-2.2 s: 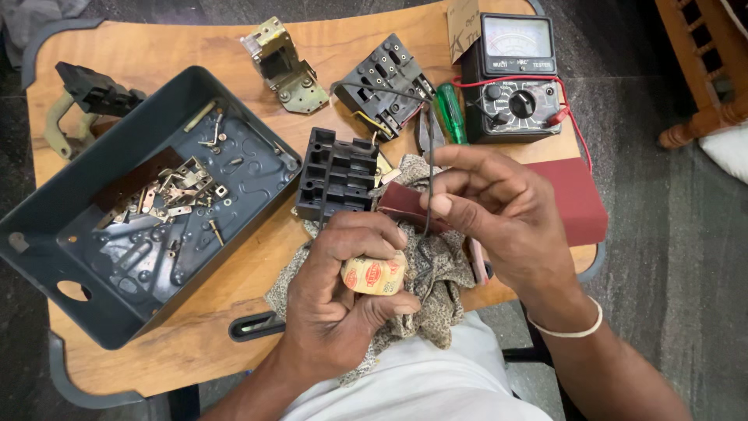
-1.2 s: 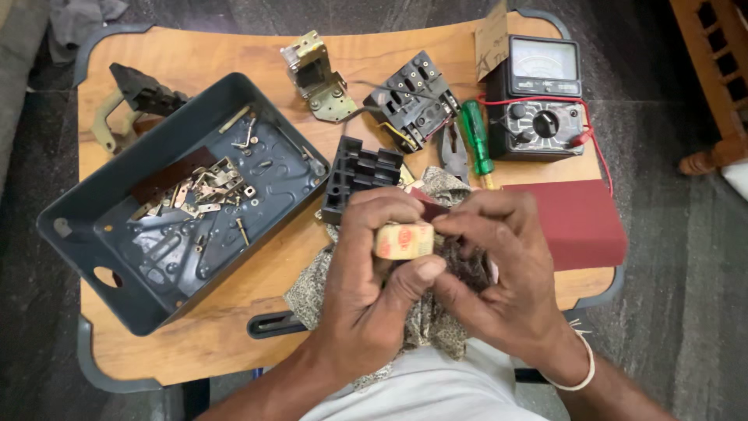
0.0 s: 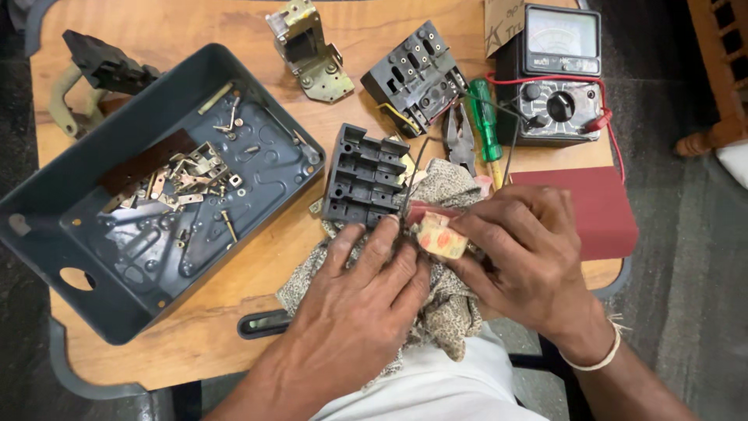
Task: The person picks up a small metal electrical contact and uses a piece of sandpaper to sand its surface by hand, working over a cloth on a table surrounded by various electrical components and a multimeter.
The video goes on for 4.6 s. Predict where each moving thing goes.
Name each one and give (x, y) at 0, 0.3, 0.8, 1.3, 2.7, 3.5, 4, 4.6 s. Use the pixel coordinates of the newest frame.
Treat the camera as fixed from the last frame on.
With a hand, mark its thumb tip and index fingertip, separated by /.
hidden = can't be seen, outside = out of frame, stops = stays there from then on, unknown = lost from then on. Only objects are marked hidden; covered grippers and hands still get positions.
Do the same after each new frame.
cream and red taped coil with black wire leads: (442, 237) (441, 247) (447, 263) stops
black ribbed plastic contact housing: (366, 178) (366, 178) (366, 178) (366, 178) (363, 208) (12, 208) (19, 213) (80, 198)
left hand: (405, 305)/(420, 260) (390, 308)/(414, 268) (355, 279)/(363, 233) (313, 239)/(299, 195) (343, 254)/(344, 201) (40, 274)/(43, 214) (39, 276)/(51, 211) (78, 254)/(113, 196)
right hand: (450, 253)/(462, 220) (439, 303)/(456, 229) (504, 266)/(526, 240) (474, 116)/(487, 82) (455, 81)/(445, 21) (252, 138)/(262, 133) (269, 149)/(273, 143) (252, 161)/(239, 144)

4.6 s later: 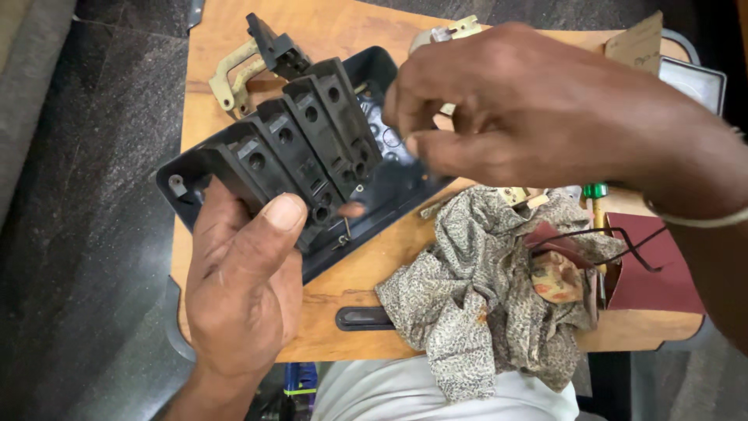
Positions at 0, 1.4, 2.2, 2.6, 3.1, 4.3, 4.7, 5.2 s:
black ribbed plastic contact housing: (292, 150) (421, 148) (431, 163) (432, 162) (422, 146) (519, 207) (499, 210) (480, 201)
small L-shaped metal contact: hidden hidden hidden hidden (546, 136) (568, 271) outside (723, 237)
left hand: (284, 204)/(305, 154) (366, 178)/(418, 128) (371, 183)/(412, 139) (374, 173)/(419, 133) (387, 182)/(405, 124) (481, 267)/(507, 181) (462, 249)/(503, 199) (605, 284)/(623, 271)
right hand: (421, 144)/(406, 125) (547, 136)/(524, 126) (492, 179)/(483, 123) (554, 147)/(508, 102) (555, 165)/(576, 111) (557, 284)/(583, 267) outside (720, 258)/outside

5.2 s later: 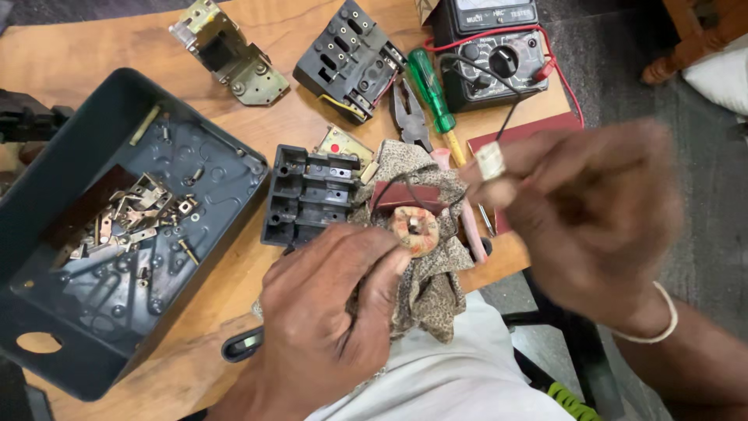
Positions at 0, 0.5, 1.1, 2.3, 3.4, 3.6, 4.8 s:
small folded piece of red sandpaper: (407, 196) (407, 196) (391, 201) (340, 238) (268, 246) (288, 221) (287, 248)
small L-shaped metal contact: (490, 161) (406, 263) (344, 287) (318, 244) (290, 261) (308, 262) (287, 256)
left hand: (396, 251)/(397, 237) (406, 278)/(405, 231) (357, 293)/(343, 293) (310, 263)/(330, 240) (279, 264)/(298, 273) (297, 272)/(312, 278) (277, 264)/(293, 257)
right hand: (495, 184)/(528, 173) (435, 276)/(451, 288) (419, 221)/(417, 190) (383, 261)/(369, 226) (299, 266)/(299, 205) (317, 253)/(314, 196) (318, 260)/(312, 201)

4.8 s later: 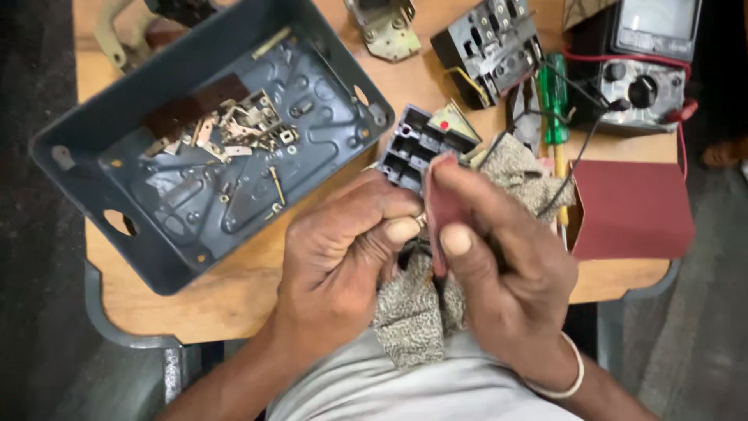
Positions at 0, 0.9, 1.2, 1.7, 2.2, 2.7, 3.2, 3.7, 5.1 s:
small folded piece of red sandpaper: (445, 210) (434, 197) (424, 223) (418, 223) (416, 223) (413, 225) (416, 224) (422, 228) (412, 217)
left hand: (411, 224)/(424, 222) (415, 227)/(431, 241) (399, 222)/(416, 223) (395, 222)/(411, 226) (401, 218)/(410, 235) (400, 215)/(405, 237) (404, 222)/(412, 238) (404, 222)/(411, 235) (395, 217)/(396, 237)
right hand: (452, 232)/(455, 174) (440, 233)/(440, 174) (436, 234)/(439, 173) (434, 227)/(436, 174) (430, 229)/(429, 176) (426, 225)/(426, 173) (433, 227)/(431, 169) (440, 226)/(437, 173) (416, 245)/(415, 178)

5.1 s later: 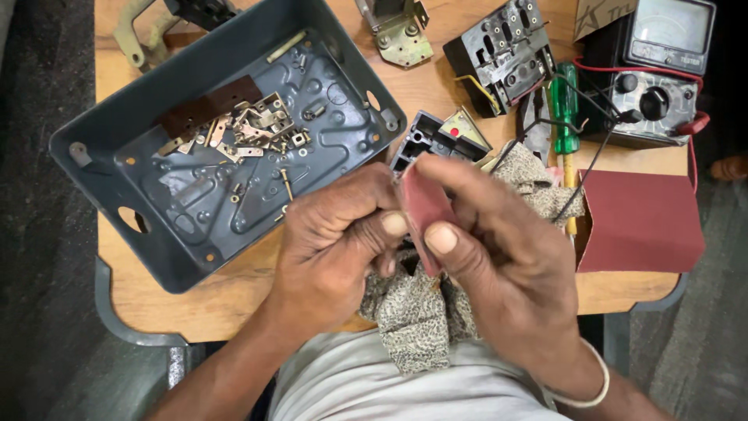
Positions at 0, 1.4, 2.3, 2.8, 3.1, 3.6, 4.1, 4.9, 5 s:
small folded piece of red sandpaper: (427, 213) (439, 219) (529, 164) (527, 191) (560, 200) (581, 192) (589, 197) (494, 213) (479, 210)
small L-shaped metal contact: hidden hidden (432, 213) (448, 220) (450, 184) (452, 138) (453, 101) (440, 106) (440, 106)
left hand: (409, 213)/(408, 233) (412, 214)/(424, 228) (408, 219)/(424, 211) (392, 246)/(434, 217) (413, 178)/(442, 154) (425, 100)/(423, 101) (422, 82)/(430, 78) (239, 110)/(243, 103) (251, 120)/(250, 107)
right hand: (430, 242)/(431, 174) (447, 233)/(447, 173) (531, 186)/(566, 83) (528, 227)/(542, 157) (560, 215)/(578, 193) (578, 209)/(600, 187) (588, 214)/(605, 195) (495, 228)/(510, 207) (481, 221)/(497, 198)

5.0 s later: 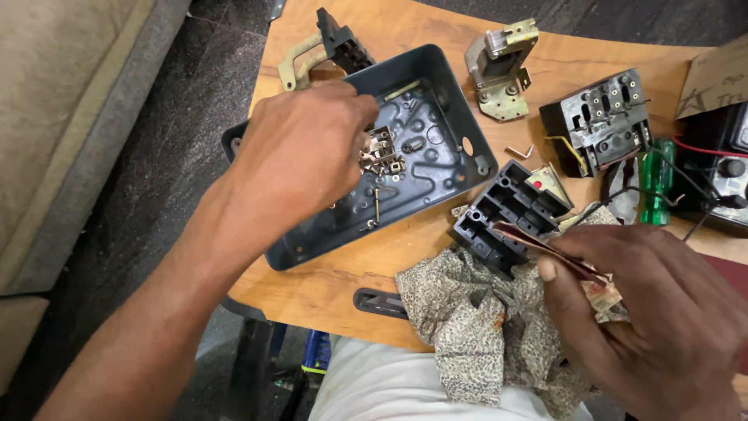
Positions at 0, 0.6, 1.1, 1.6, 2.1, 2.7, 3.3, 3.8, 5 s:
small folded piece of red sandpaper: (547, 250) (534, 250) (530, 251) (527, 250) (553, 246) (574, 219) (561, 214) (628, 234) (556, 227)
small L-shaped metal contact: hidden hidden hidden hidden (397, 138) (530, 230) (520, 237) (548, 227) hidden
left hand: (357, 139)/(359, 129) (354, 148)/(370, 129) (356, 140)/(365, 129) (360, 143)/(363, 135) (380, 125)/(385, 116) (493, 238)/(505, 220) (527, 257)/(523, 237) (528, 222)/(533, 226) (512, 223)/(512, 240)
right hand: (547, 261)/(567, 242) (539, 258)/(557, 241) (532, 257)/(552, 247) (528, 256)/(545, 242) (551, 246)/(574, 236) (537, 263)/(553, 227) (535, 251)/(559, 229) (612, 261)/(648, 197) (556, 240)/(576, 172)

